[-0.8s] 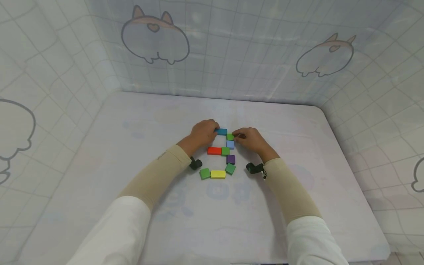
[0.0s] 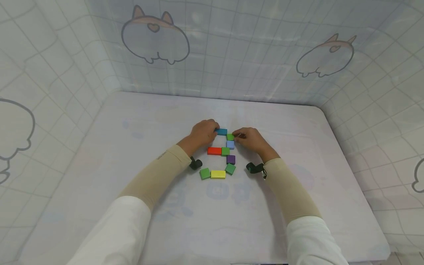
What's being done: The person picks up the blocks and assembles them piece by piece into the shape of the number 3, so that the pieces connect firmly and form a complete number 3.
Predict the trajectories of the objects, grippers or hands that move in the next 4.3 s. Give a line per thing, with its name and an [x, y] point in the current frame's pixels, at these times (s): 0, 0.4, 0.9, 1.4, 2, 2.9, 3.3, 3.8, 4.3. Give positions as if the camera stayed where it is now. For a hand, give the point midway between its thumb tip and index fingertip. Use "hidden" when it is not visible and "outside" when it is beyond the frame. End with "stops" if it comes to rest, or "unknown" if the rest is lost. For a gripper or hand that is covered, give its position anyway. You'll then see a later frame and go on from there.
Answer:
left hand: [212, 131] [212, 131] [212, 131] [212, 131] [210, 130] [200, 139] [197, 139] [199, 138] [200, 134]
right hand: [228, 137] [228, 137] [228, 137] [228, 137] [228, 137] [225, 134] [222, 132] stops

